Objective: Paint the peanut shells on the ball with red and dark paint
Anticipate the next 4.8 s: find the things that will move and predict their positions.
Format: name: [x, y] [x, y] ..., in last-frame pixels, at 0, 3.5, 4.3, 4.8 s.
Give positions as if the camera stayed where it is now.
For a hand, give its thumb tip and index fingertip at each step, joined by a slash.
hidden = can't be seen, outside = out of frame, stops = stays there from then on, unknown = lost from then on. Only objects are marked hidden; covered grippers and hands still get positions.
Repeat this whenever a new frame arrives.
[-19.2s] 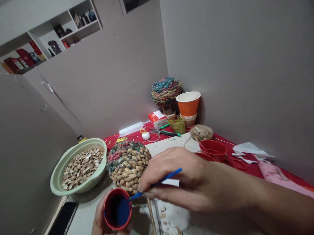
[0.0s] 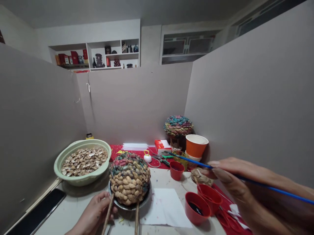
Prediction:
blue paintbrush: [240, 178] outside [294, 178] hidden
red cup of red paint with a stick: [209, 198] hidden hidden [158, 180]
right hand: [212, 169]/[213, 168] outside [252, 158]/[250, 155] unknown

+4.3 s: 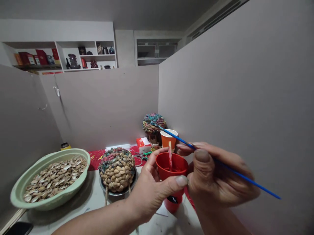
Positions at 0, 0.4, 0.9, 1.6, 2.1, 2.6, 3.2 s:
blue paintbrush: [218, 162] hidden hidden [127, 210] [121, 196] [126, 182] [130, 170]
red cup of red paint with a stick: [172, 171] [130, 202] [113, 229] [112, 224] [109, 213] [107, 197] [104, 198]
left hand: [189, 182]/[172, 150] [141, 222]/[129, 180] outside/[111, 203] outside/[111, 201] [120, 232]/[103, 193] [111, 211]/[105, 183] [106, 209]/[99, 185]

